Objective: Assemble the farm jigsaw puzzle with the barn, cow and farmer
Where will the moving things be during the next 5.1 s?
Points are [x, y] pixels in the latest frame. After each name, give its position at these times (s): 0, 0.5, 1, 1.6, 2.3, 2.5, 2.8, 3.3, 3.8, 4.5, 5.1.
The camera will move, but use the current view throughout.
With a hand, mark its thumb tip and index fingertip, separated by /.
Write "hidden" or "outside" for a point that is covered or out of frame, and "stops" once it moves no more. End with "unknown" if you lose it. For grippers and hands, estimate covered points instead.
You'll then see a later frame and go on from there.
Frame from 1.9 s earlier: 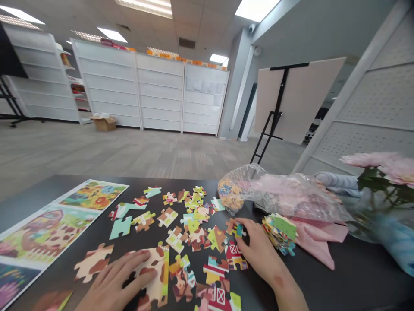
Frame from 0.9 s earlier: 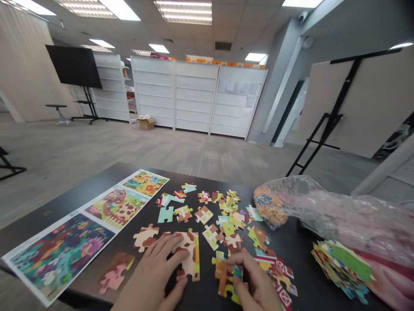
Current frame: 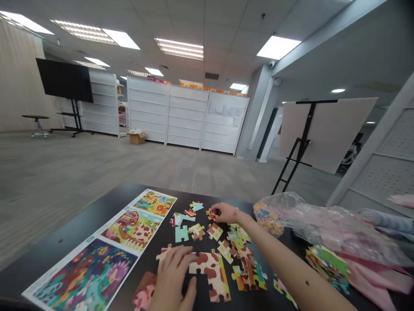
cow face puzzle piece: [212, 213] [205, 221] [188, 264] [181, 266] [181, 270] [181, 265] [187, 257] stops
cream puzzle piece with brown spots: [164, 254] [164, 254] [164, 254] [164, 254] [164, 254] [164, 254] [164, 254] [164, 254] [161, 254] [181, 259] [199, 243]
left hand: [188, 275]/[195, 263] [183, 275]/[195, 255] [182, 280]/[192, 249] [174, 283]/[185, 261] [178, 285]/[189, 270] [175, 273]/[185, 250] [177, 264]/[184, 253] outside/[210, 282] [155, 267]/[164, 242] [176, 267]/[185, 245] [193, 297]/[208, 274]
right hand: [210, 215]/[209, 210] [208, 226]/[205, 218] [199, 269]/[189, 258] [196, 279]/[191, 262] [196, 280]/[191, 263] [197, 271]/[193, 259] [220, 219]/[213, 221] [213, 225]/[209, 228] [212, 228]/[207, 230] [210, 231]/[204, 233] [204, 238]/[199, 234]

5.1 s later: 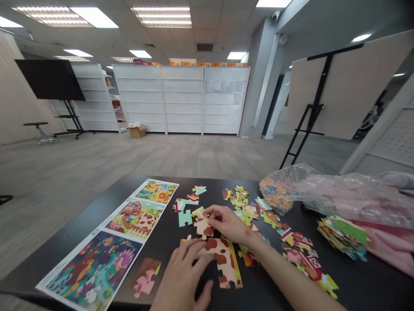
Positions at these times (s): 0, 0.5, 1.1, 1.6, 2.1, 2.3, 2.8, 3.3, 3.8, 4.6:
cream puzzle piece with brown spots: [204, 225] [206, 231] [205, 231] [205, 228] [209, 265] [210, 270] [197, 270] [190, 278] [191, 274] [170, 269]
left hand: [200, 277]/[214, 256] [204, 289]/[217, 267] [206, 292]/[216, 260] [208, 291]/[216, 259] [203, 277]/[209, 250] [206, 276]/[211, 261] [195, 278]/[201, 260] [188, 288]/[187, 280] [195, 284]/[186, 271] [167, 261]/[169, 250]
right hand: [208, 221]/[203, 218] [211, 226]/[204, 220] [212, 226]/[201, 222] [210, 220]/[203, 218] [212, 254]/[208, 248] [212, 246]/[209, 246] [217, 227]/[211, 228] stops

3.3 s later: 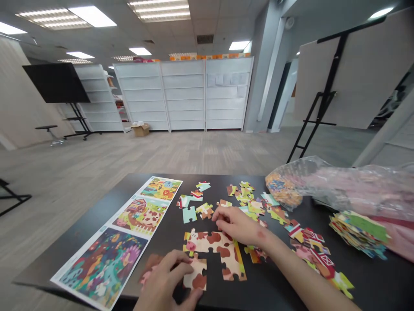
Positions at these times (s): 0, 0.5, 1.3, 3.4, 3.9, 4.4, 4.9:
cow face puzzle piece: [191, 242] [191, 242] [191, 242] [187, 237] [182, 239] [176, 230] [171, 240]
cream puzzle piece with brown spots: [195, 274] [196, 270] [175, 266] hidden hidden [214, 269] [211, 272]
pink and brown pig puzzle piece: [150, 270] [150, 270] [150, 270] [150, 270] [150, 270] [150, 270] [160, 273]
joined cow body puzzle section: [225, 250] [225, 250] [225, 250] [219, 250] [214, 248] [203, 237] [205, 248]
left hand: [193, 284]/[193, 277] [200, 280]/[191, 268] [172, 258]/[173, 247] unknown
right hand: [220, 224]/[214, 224] [220, 226]/[214, 225] [220, 224]/[214, 226] [213, 250]/[205, 249] [214, 244]/[204, 247] [207, 228]/[200, 234] [217, 206]/[211, 210]

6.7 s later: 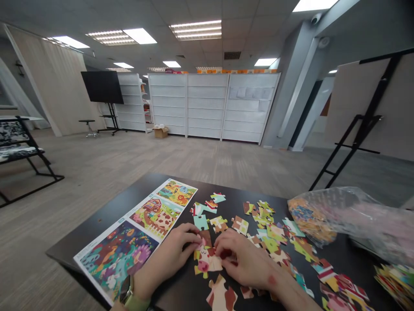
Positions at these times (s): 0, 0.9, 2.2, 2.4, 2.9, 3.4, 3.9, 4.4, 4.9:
cream puzzle piece with brown spots: [222, 295] [222, 295] hidden hidden outside [194, 305] [178, 288] [163, 272] [163, 272]
pink and brown pig puzzle piece: [203, 238] [186, 235] stops
lime green and cream puzzle piece: hidden hidden [275, 249] [275, 249] [278, 250] [225, 297] [228, 291] [210, 292] [193, 263]
left hand: [199, 243]/[206, 248] [184, 238]/[187, 242] [214, 300]/[240, 296] [222, 309]/[240, 291] outside [189, 275]/[202, 258] [181, 275]/[203, 269] [201, 283]/[208, 263] [191, 266]/[194, 248]
right hand: [230, 262]/[219, 262] [237, 238]/[227, 225] outside/[302, 292] [327, 298]/[309, 288] [290, 272]/[280, 251] outside/[226, 293] [230, 307]/[230, 293] outside/[216, 282] [252, 293]/[243, 279]

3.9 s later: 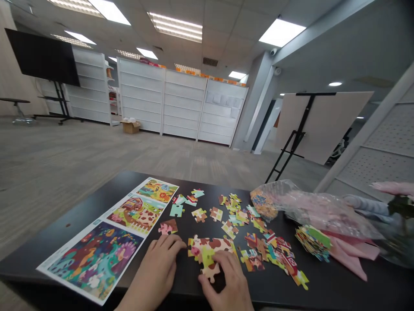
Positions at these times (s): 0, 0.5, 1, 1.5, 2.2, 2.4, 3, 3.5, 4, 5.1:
cream puzzle piece with brown spots: [166, 264] [152, 255] stops
lime green and cream puzzle piece: [208, 262] [197, 263] [180, 247] [181, 247] [181, 248] [180, 248] [178, 238] [185, 247] [196, 259] [197, 267]
left hand: [170, 259]/[188, 250] [190, 257]/[195, 243] [179, 249]/[180, 235] [176, 245]/[177, 236] [175, 244]/[177, 237] [174, 243]/[176, 238] [175, 237]/[172, 235] [181, 245]/[179, 237] [202, 264]/[185, 262] [187, 275]/[194, 272]
right hand: [210, 273]/[211, 262] [200, 278]/[201, 254] [227, 256]/[221, 248] [224, 257]/[218, 256] [223, 259]/[216, 256] [223, 259]/[216, 257] [223, 258]/[217, 257] [223, 259]/[217, 257] [211, 266]/[208, 259] [209, 280]/[203, 277]

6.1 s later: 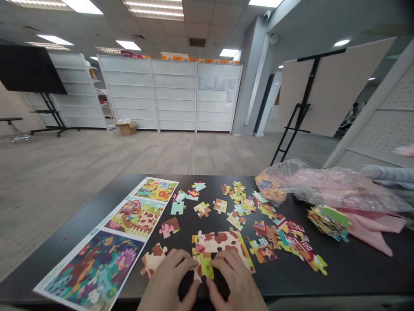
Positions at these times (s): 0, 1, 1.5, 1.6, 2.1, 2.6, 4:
lime green and cream puzzle piece: [204, 266] [202, 272] [203, 280] [203, 279] [203, 272] [200, 263] [201, 263]
left hand: [192, 277]/[199, 268] [192, 258]/[193, 243] [198, 257]/[200, 242] [199, 261]/[201, 249] [197, 264]/[201, 254] [193, 279]/[200, 271] [186, 262]/[189, 265]

